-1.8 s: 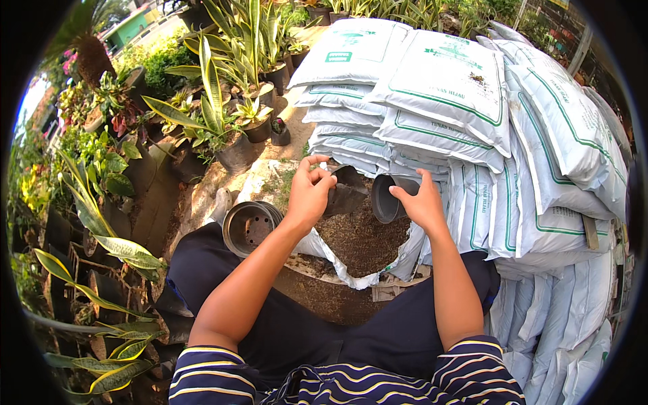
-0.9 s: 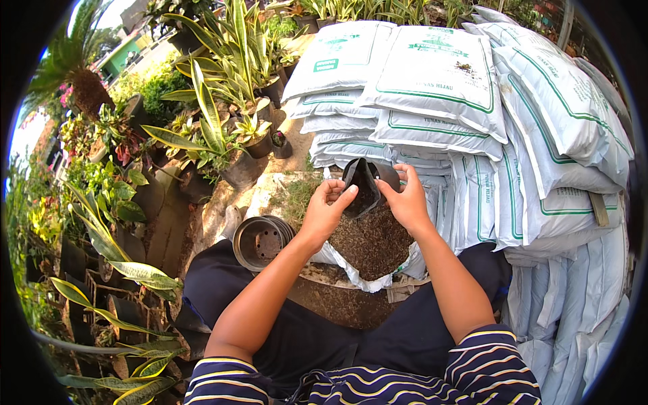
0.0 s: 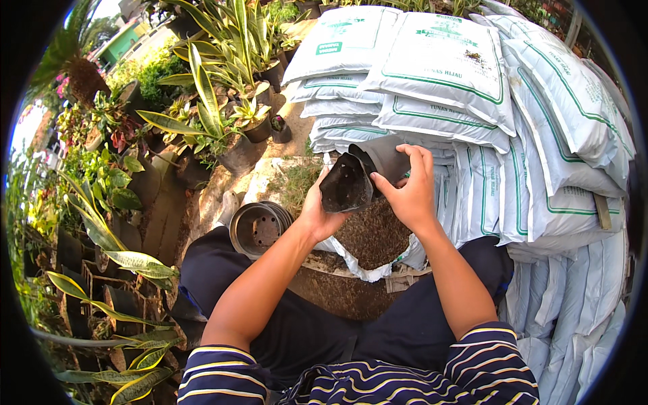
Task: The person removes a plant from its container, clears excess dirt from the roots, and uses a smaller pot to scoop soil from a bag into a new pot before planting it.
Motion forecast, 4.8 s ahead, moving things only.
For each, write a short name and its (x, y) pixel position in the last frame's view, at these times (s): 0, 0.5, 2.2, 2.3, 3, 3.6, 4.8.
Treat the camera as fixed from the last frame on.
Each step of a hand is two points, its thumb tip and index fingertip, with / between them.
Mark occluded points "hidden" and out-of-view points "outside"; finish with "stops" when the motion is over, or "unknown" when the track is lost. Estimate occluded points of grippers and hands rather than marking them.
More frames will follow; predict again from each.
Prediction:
black plastic polybag: (345, 184) (360, 259) (327, 166) (331, 167) (335, 167) (343, 172) (352, 191)
small dark grey plastic pot: (383, 160) (376, 172) (389, 186) (393, 183) (385, 189) (401, 200) (395, 151)
left hand: (321, 164)/(354, 167) (354, 225)/(386, 233) (290, 159)/(320, 150) (291, 157)/(321, 148) (297, 154)/(326, 149) (301, 157)/(331, 154) (336, 180)/(355, 181)
right hand: (376, 176)/(400, 149) (367, 190)/(387, 160) (396, 206)/(386, 181) (400, 201)/(391, 174) (388, 207)/(383, 178) (396, 203)/(409, 189) (409, 158)/(425, 143)

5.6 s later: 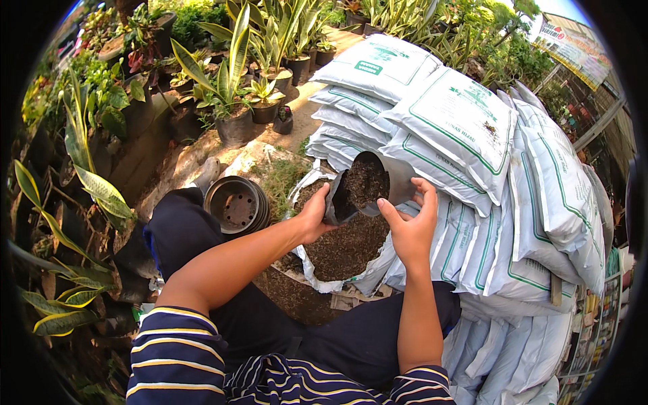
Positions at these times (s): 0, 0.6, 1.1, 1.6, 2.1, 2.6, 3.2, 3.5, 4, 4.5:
small dark grey plastic pot: (381, 182) (382, 181) (380, 183) (381, 182) (386, 177) (385, 177) (380, 181) (378, 181) (394, 177) (423, 174)
right hand: (381, 201)/(412, 180) (379, 204)/(412, 179) (377, 206)/(409, 180) (376, 206)/(409, 179) (376, 206)/(416, 178) (372, 208)/(408, 180) (369, 212)/(404, 181) (367, 216)/(399, 185) (377, 213)/(413, 193) (407, 200)/(446, 189)

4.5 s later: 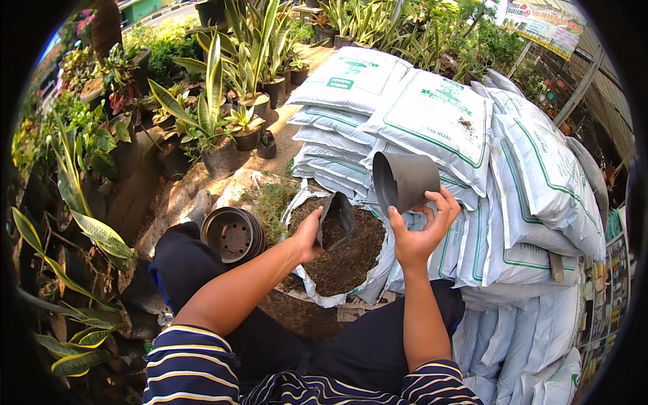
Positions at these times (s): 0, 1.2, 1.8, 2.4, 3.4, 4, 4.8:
black plastic polybag: (335, 221) (306, 220) (311, 222) (318, 221) (322, 217) (329, 218) (330, 220)
small dark grey plastic pot: (405, 182) (362, 212) (353, 229) (365, 211) (364, 192) (356, 192) (387, 185)
left hand: (325, 209)/(344, 214) (303, 202)/(315, 208) (302, 198)/(318, 205) (310, 199)/(324, 206) (310, 206)/(329, 212) stops
right hand: (393, 210)/(428, 192) (351, 224)/(370, 206) (344, 235)/(365, 224) (373, 208)/(384, 214) (366, 215)/(395, 186) (352, 228)/(376, 192) (380, 205)/(410, 183)

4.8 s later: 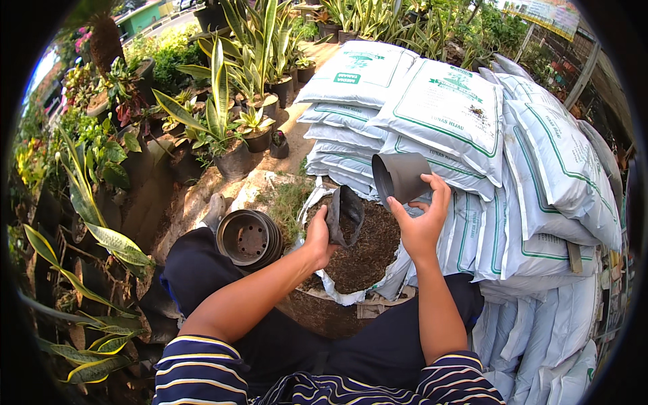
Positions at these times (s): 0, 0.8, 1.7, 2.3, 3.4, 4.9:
black plastic polybag: (345, 217) (320, 211) (325, 215) (329, 215) (348, 223) (354, 220)
small dark grey plastic pot: (400, 178) (390, 227) (373, 232) (391, 203) (386, 196) (390, 191)
left hand: (326, 205)/(346, 209) (310, 202)/(325, 204) (316, 202)/(330, 204) (317, 209)/(331, 210) (334, 213)/(354, 218) (338, 210)/(358, 215)
right hand: (394, 199)/(423, 175) (385, 227)/(405, 204) (368, 232)/(389, 229) (395, 203)/(414, 198) (390, 206)/(417, 180) (387, 212)/(414, 179)

